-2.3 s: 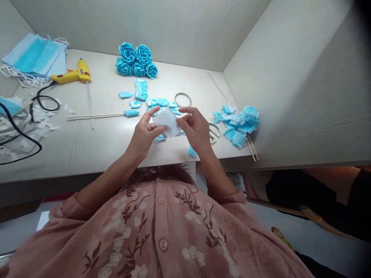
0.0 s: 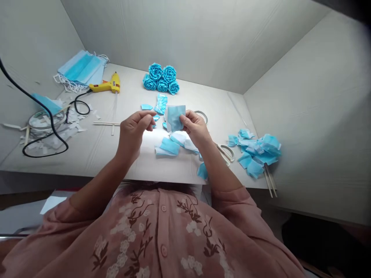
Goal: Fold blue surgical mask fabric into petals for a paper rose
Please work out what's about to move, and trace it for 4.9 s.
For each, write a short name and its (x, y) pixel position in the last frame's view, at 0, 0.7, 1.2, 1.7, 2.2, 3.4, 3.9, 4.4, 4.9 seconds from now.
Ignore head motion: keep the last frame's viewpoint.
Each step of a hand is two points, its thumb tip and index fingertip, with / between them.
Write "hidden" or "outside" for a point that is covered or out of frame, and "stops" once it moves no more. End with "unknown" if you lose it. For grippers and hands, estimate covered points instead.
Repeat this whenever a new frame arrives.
small blue and white mask fabric piece: (176, 118) (179, 119) (179, 118) (178, 120) (176, 121) (175, 126) (179, 124) (173, 119) (175, 117)
left hand: (154, 117)/(158, 117) (176, 129)/(171, 133) (175, 130)/(167, 132) (164, 118)/(167, 119) (170, 121)/(165, 122) (170, 124)/(167, 104) (178, 125)/(173, 128) (172, 127)/(167, 132) (171, 123)/(166, 130)
right hand: (179, 115)/(182, 120) (181, 116)/(183, 122) (182, 116)/(184, 120) (181, 117)/(183, 121) (178, 119)/(180, 122) (183, 115)/(182, 126) (183, 114)/(183, 123) (193, 109)/(178, 126) (181, 116)/(180, 120)

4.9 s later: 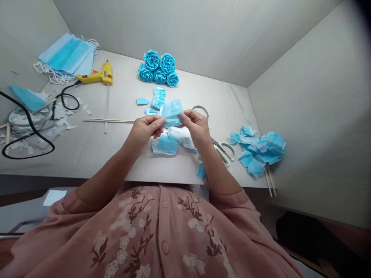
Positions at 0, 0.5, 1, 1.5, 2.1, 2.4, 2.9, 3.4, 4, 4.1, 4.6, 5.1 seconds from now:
small blue and white mask fabric piece: (172, 114) (169, 116) (169, 126) (172, 125) (178, 122) (178, 122) (173, 122) (169, 128) (171, 125) (168, 122) stops
left hand: (169, 121)/(163, 128) (159, 109)/(162, 111) (164, 122)/(160, 107) (162, 121)/(158, 105) (152, 120)/(148, 120) (159, 120)/(159, 113) (171, 121)/(169, 110) (168, 126)/(167, 109) (172, 125)/(167, 130) (169, 123)/(165, 128) (169, 125)/(163, 131) (169, 118)/(168, 128)
right hand: (179, 113)/(178, 117) (176, 115)/(175, 118) (176, 115)/(177, 124) (178, 113)/(179, 121) (182, 110)/(182, 118) (181, 111)/(182, 119) (183, 109)/(174, 112) (178, 116)/(174, 102) (181, 114)/(177, 101) (187, 112)/(183, 97) (174, 130)/(176, 131) (173, 124)/(176, 124)

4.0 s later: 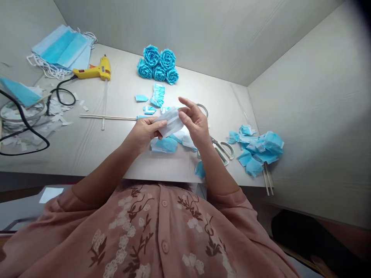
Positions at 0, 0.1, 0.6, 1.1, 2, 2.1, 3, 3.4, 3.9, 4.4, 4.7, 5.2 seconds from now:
small blue and white mask fabric piece: (170, 123) (168, 120) (167, 122) (168, 120) (167, 119) (169, 122) (167, 117) (167, 119) (167, 117) stops
left hand: (172, 123)/(166, 128) (168, 120)/(164, 125) (169, 123)/(163, 129) (169, 116)/(167, 126) (168, 127)/(169, 109) (168, 130)/(171, 111) (168, 119)/(161, 125) (171, 123)/(163, 130) (169, 121)/(164, 131) (170, 122)/(167, 121) (170, 123)/(169, 116) (170, 123)/(171, 110)
right hand: (181, 111)/(177, 98) (188, 110)/(183, 94) (174, 128)/(176, 129) (172, 122)/(175, 122) (176, 121)/(173, 102) (173, 126)/(172, 102) (182, 124)/(179, 102) (171, 130)/(170, 132) (172, 128)/(170, 128) (171, 129)/(169, 130) (170, 130)/(168, 131) (172, 121)/(174, 122)

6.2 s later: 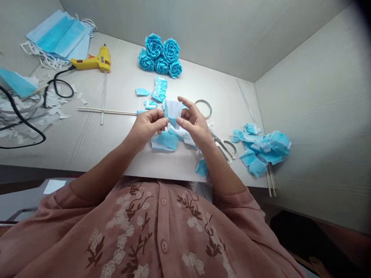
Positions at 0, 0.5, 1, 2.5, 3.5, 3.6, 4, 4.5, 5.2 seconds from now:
small blue and white mask fabric piece: (173, 113) (177, 115) (177, 124) (170, 123) (176, 120) (176, 119) (176, 120) (175, 121) (175, 118)
left hand: (170, 121)/(165, 125) (172, 119)/(168, 126) (175, 125)/(169, 133) (169, 117)/(166, 124) (174, 115)/(168, 125) (176, 116)/(169, 126) (176, 119)/(169, 128) (176, 121)/(169, 124) (173, 121)/(167, 125)
right hand: (174, 120)/(175, 99) (173, 120)/(173, 100) (171, 119)/(175, 120) (183, 117)/(172, 107) (179, 116)/(177, 102) (179, 116)/(176, 102) (176, 118)/(174, 102) (173, 120)/(171, 103) (176, 117)/(176, 97)

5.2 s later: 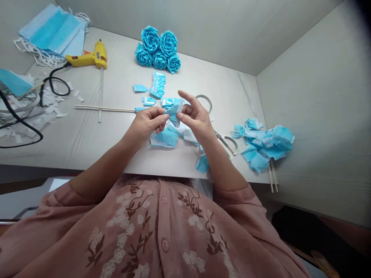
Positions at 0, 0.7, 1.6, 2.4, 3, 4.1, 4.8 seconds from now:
small blue and white mask fabric piece: (173, 114) (173, 113) (173, 114) (173, 114) (173, 114) (174, 113) (166, 109)
left hand: (172, 117)/(165, 122) (171, 118)/(164, 123) (171, 118)/(164, 123) (170, 116)/(165, 124) (170, 117)/(164, 125) (168, 113)/(163, 119) (168, 113)/(159, 118)
right hand: (175, 113)/(175, 93) (180, 106)/(180, 110) (172, 113)/(174, 96) (175, 112)/(175, 94) (184, 104)/(179, 89) (174, 113)/(176, 89) (182, 110)/(181, 87)

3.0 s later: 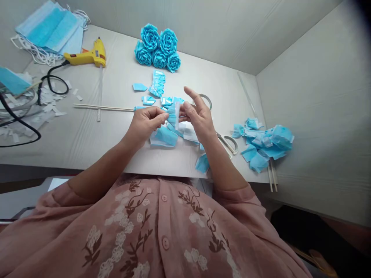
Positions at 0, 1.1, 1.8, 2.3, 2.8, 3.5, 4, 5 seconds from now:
small blue and white mask fabric piece: (173, 114) (174, 112) (166, 108) (167, 107) (168, 107) (169, 109) (169, 111) (172, 113)
left hand: (170, 116)/(164, 124) (168, 112)/(163, 118) (168, 112)/(159, 117) (169, 113)/(161, 120) (169, 113)/(163, 121) (171, 116)/(165, 123) (170, 117)/(164, 124) (171, 124)/(164, 125)
right hand: (184, 103)/(179, 88) (174, 112)/(176, 88) (182, 109)/(181, 86) (172, 120)/(169, 122) (172, 115)/(174, 114) (170, 117)/(168, 97) (170, 117)/(166, 100) (171, 118)/(168, 103)

